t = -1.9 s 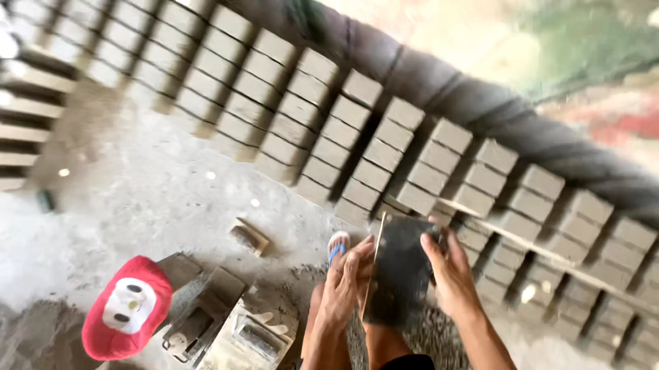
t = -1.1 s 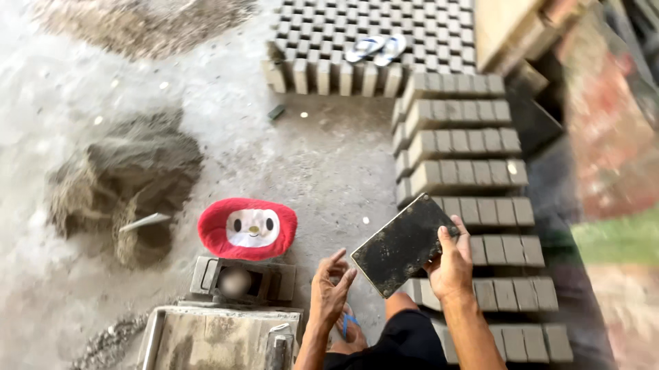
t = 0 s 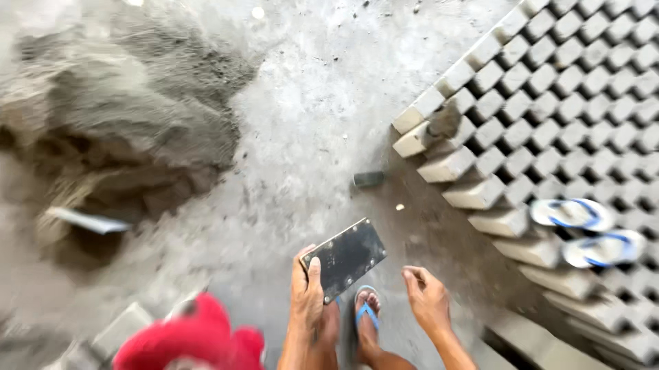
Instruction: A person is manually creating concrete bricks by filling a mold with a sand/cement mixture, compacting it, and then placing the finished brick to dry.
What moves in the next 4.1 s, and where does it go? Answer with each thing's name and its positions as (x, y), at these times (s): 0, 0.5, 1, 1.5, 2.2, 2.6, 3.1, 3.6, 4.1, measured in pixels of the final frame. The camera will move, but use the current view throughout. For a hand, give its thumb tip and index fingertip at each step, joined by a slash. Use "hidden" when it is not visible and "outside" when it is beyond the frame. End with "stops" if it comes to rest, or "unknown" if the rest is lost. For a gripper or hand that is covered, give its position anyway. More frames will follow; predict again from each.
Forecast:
black rectangular base plate: (344, 259) (328, 206) (324, 214) (327, 209) (319, 238) (306, 340) outside outside outside
small green brush: (368, 180) (362, 180) (328, 190) (333, 201) (371, 204) (353, 280) outside hidden hidden
left hand: (313, 261)/(314, 248) (307, 202)/(308, 191) (302, 210)/(313, 195) (317, 207)/(303, 198) (293, 244)/(297, 235) outside outside outside outside
right hand: (406, 274)/(402, 273) (361, 185)/(361, 170) (327, 191)/(330, 180) (335, 208)/(337, 194) (370, 203)/(379, 193) (319, 280)/(313, 275) outside outside outside

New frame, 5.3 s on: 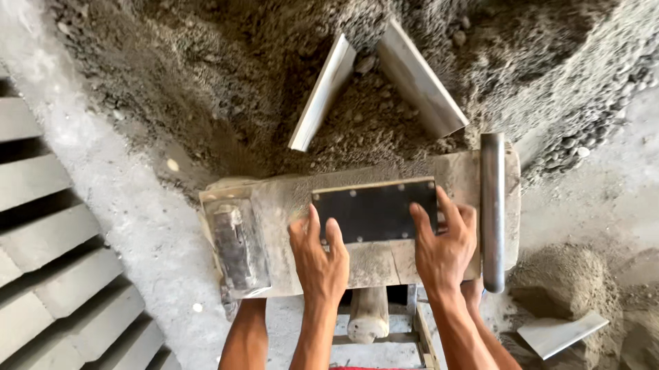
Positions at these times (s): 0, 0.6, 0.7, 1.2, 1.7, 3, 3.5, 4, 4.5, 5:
black rectangular base plate: (375, 212) (369, 230) (380, 227) stops
metal brick mold with handles: (373, 303) (373, 303) (373, 303) (373, 303) (372, 300) (379, 218) stops
narrow metal scraper plate: (322, 94) (322, 94) (322, 94) (322, 94) (322, 94) (322, 94) outside (252, 118) (290, 92) (277, 105)
wide metal scraper plate: (420, 80) (420, 80) (420, 80) (420, 80) (420, 80) (420, 80) outside (424, 66) (408, 67) (435, 54)
left hand: (332, 223)/(311, 205) (335, 248)/(315, 227) (327, 265)/(300, 238) (305, 290)/(299, 287) (301, 295)/(303, 292) (270, 148)/(258, 140) (262, 16)/(258, 9) (241, 130)/(239, 129) (292, 116)/(299, 121) (290, 142)/(293, 140)
right hand: (415, 206)/(439, 188) (407, 225)/(426, 209) (421, 238)/(451, 220) (431, 290)/(434, 281) (442, 283)/(436, 289) (484, 143)/(487, 123) (469, 2)/outside (436, 80)/(442, 85) (404, 87)/(397, 106) (434, 98)/(420, 107)

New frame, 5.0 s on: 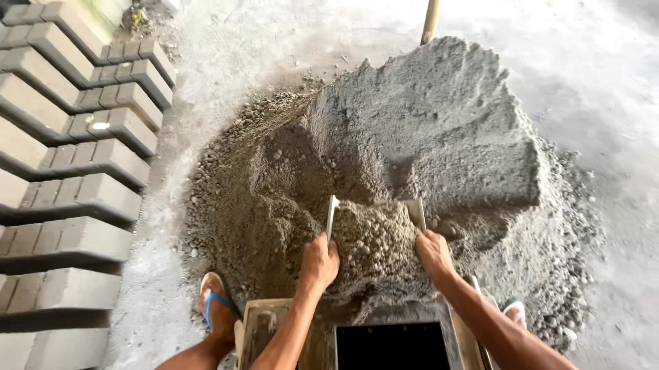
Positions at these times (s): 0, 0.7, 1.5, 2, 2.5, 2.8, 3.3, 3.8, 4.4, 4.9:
narrow metal scraper plate: (332, 221) (364, 237) (334, 246) (316, 261) (346, 295) (357, 315) (395, 317) (342, 299) (394, 321) (272, 350)
wide metal scraper plate: (416, 217) (428, 232) (417, 275) (371, 269) (374, 317) (404, 295) (390, 347) (398, 298) (383, 353) outside
left hand: (334, 243)/(333, 248) (355, 263)/(350, 266) (334, 273)/(326, 267) (318, 272)/(313, 282) (345, 343)/(334, 321) (368, 359)/(355, 342) (363, 328)/(390, 321) (342, 349)/(332, 321) (359, 335)/(388, 318) outside/(263, 367)
right hand: (418, 235)/(412, 245) (444, 258)/(440, 275) (445, 273)/(448, 281) (381, 263)/(385, 266) (409, 328)/(385, 320) (423, 342)/(415, 309) (426, 346)/(415, 341) (436, 333)/(413, 313) (421, 344)/(416, 349) outside

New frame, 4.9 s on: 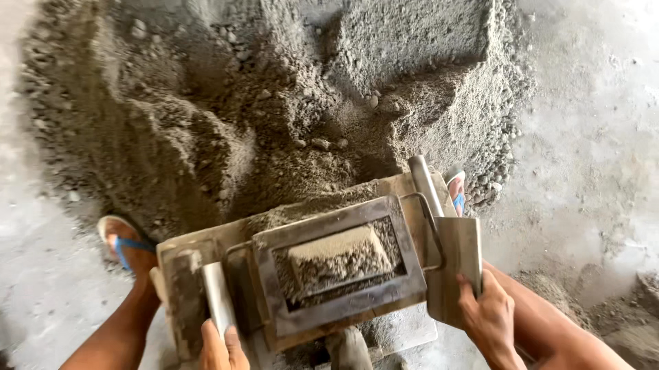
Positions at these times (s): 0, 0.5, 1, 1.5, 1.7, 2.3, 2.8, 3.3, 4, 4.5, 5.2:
narrow metal scraper plate: (218, 300) (291, 135) (284, 144) stops
wide metal scraper plate: (456, 267) (348, 119) (355, 122) stops
wooden press block with handle: hidden hidden outside outside outside outside (183, 353) (352, 262) (354, 261) (335, 257) (335, 263)
steel pipe: (425, 190) (425, 190) (425, 190) (425, 190) (425, 190) (425, 190) (425, 190) (424, 223) (520, 210) (403, 282) (447, 281)
left hand: (231, 329)/(211, 321) (291, 151)/(276, 145) (236, 256)/(247, 259) (5, 367)/(29, 363) outside outside (232, 357)/(199, 313) (391, 279)/(363, 239) (396, 272)/(359, 234) (316, 298)/(301, 230) (312, 298)/(297, 232)
right hand: (462, 276)/(463, 293) (357, 132)/(361, 91) (427, 219)/(422, 208) (91, 322)/(117, 304) outside outside (442, 202)/(440, 192) (424, 211)/(437, 212) (629, 271)/(575, 258) (380, 294)/(390, 301) (430, 327)/(437, 306)

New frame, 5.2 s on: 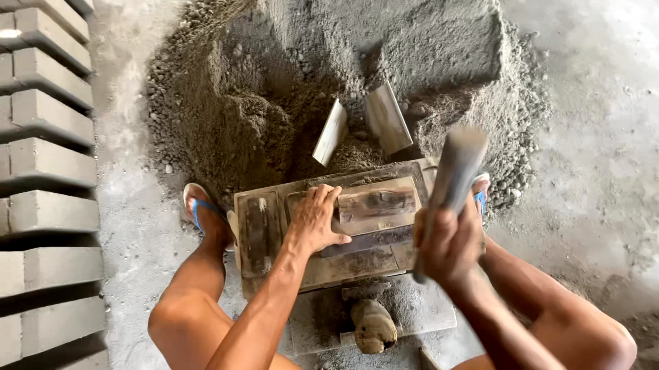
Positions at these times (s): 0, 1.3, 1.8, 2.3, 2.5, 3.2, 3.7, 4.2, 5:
wooden press block with handle: (366, 208) (364, 211) (363, 211) (175, 227) (213, 309) (208, 334) stops
steel pipe: (449, 200) (435, 193) stops
left hand: (345, 241)/(337, 188) (391, 220)/(384, 191) (377, 212)/(377, 190) (163, 264)/(132, 235) (185, 341)/(157, 332) (163, 256)/(138, 239) (345, 207)/(318, 184) (464, 199)/(475, 187) outside/(648, 351)
right hand: (432, 211)/(436, 193) (445, 199)/(437, 191) (418, 208)/(403, 179) (172, 245)/(153, 213) (184, 322)/(172, 301) (319, 216)/(311, 195) (377, 209)/(362, 188) (539, 201)/(546, 178) outside

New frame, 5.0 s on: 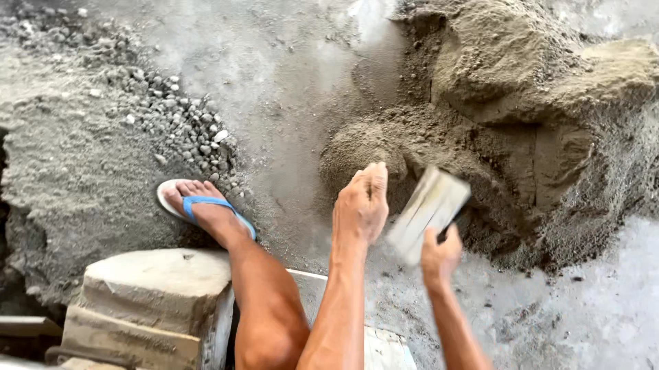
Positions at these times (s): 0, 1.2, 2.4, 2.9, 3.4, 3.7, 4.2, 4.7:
flat metal trowel with black handle: (429, 214) (205, 236) outside outside outside outside outside outside
left hand: (383, 170)/(385, 164) outside outside outside outside outside outside outside
right hand: (423, 229)/(428, 231) (244, 251)/(257, 239) outside outside/(24, 357) outside outside outside outside

